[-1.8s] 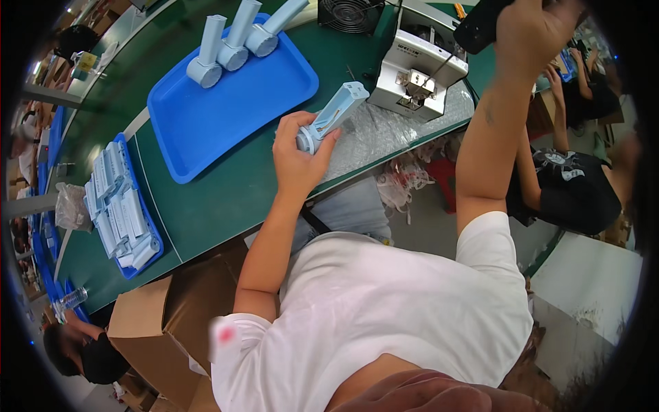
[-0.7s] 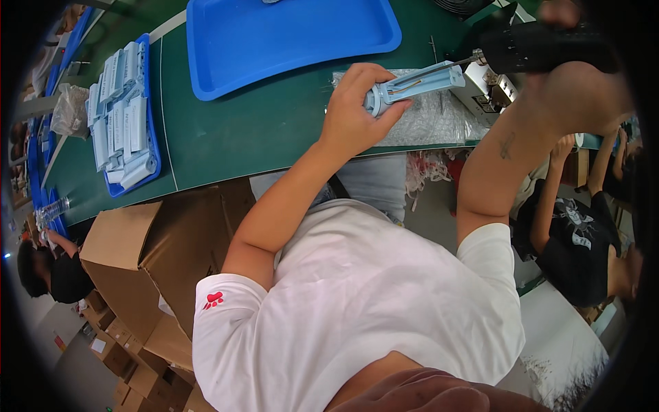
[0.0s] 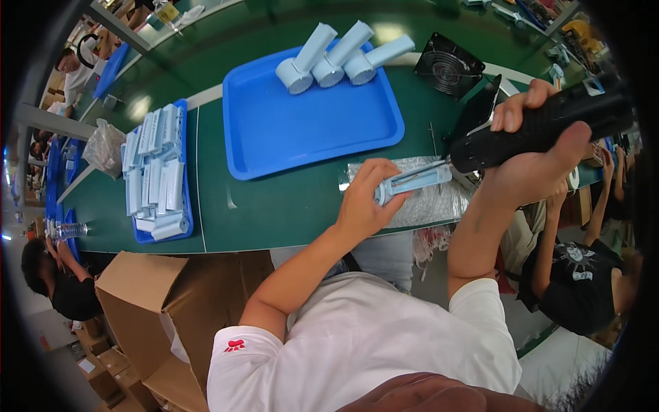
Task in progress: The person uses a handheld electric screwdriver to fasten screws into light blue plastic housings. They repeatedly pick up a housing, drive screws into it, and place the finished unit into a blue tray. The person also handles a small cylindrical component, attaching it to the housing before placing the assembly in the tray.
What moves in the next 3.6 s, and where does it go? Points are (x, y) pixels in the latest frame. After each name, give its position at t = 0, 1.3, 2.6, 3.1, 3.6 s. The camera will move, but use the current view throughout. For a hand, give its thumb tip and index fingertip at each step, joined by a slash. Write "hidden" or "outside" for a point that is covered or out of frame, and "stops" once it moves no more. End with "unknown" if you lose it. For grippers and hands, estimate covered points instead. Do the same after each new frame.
black electric screwdriver: (535, 126) (542, 161) (520, 148) hidden hidden
right hand: (585, 130)/(564, 86) (622, 148)/(592, 106) (601, 158)/(573, 108) unknown

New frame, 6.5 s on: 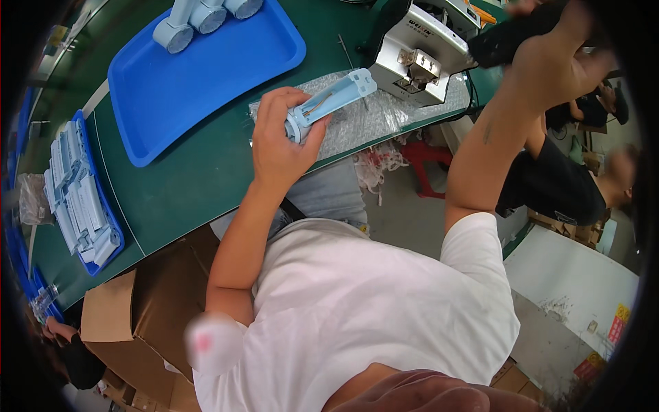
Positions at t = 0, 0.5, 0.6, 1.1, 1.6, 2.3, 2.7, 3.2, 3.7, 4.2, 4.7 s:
black electric screwdriver: (515, 36) (501, 26) (519, 40) (478, 23) (460, 23) (461, 28) (451, 20) (458, 24) (439, 16) (452, 27) (491, 38)

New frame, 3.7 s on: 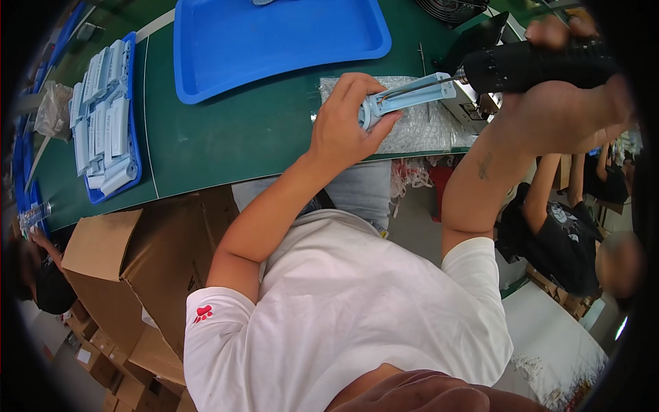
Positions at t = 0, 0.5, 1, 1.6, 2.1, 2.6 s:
black electric screwdriver: (530, 65) (537, 78) (563, 99) (591, 127) (545, 86) hidden

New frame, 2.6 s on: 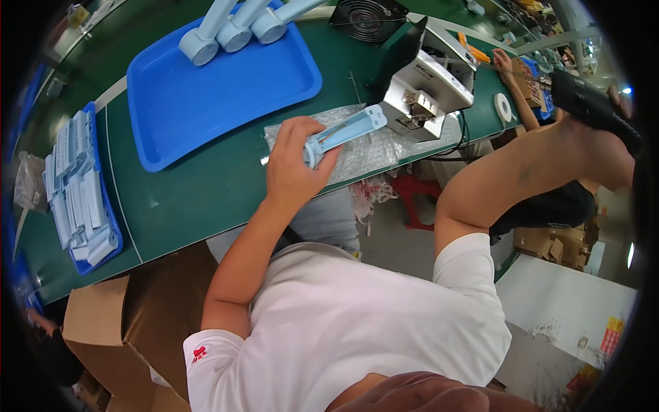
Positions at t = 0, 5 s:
black electric screwdriver: (591, 106) (503, 88)
light blue plastic housing: (344, 133) outside
left hand: (334, 148)/(320, 128) (219, 70)/(202, 42)

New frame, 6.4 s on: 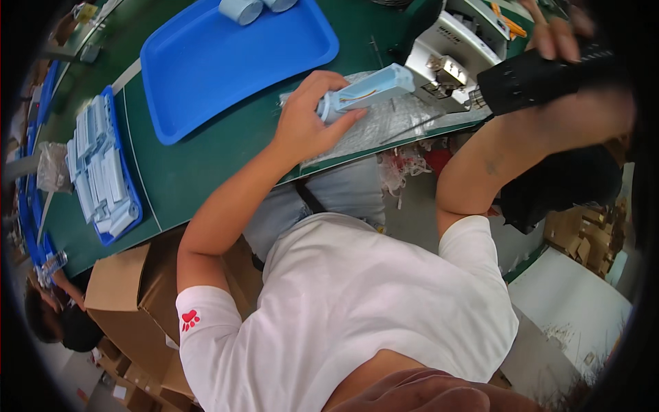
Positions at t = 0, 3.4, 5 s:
black electric screwdriver: (541, 78) (496, 54) (533, 37)

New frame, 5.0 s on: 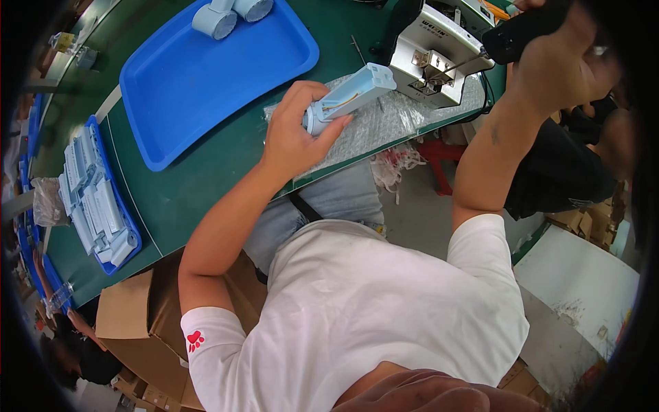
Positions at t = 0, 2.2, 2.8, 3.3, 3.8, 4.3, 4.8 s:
black electric screwdriver: (525, 28) (508, 50) (506, 49) (498, 69) (585, 51) outside outside
light blue plastic housing: (348, 97) (369, 105) (373, 106) (368, 111) (316, 81) (144, 17) outside
small light blue cylindrical cap: (87, 59) (87, 59) (87, 59) (87, 59) (87, 59) (87, 59) (102, 31)
left hand: (345, 121)/(329, 99) (353, 124)/(341, 102) (353, 123)/(340, 102) (353, 127)/(341, 107) (321, 115)/(303, 100) (149, 18)/(151, 22) (127, 23)/(110, 16)

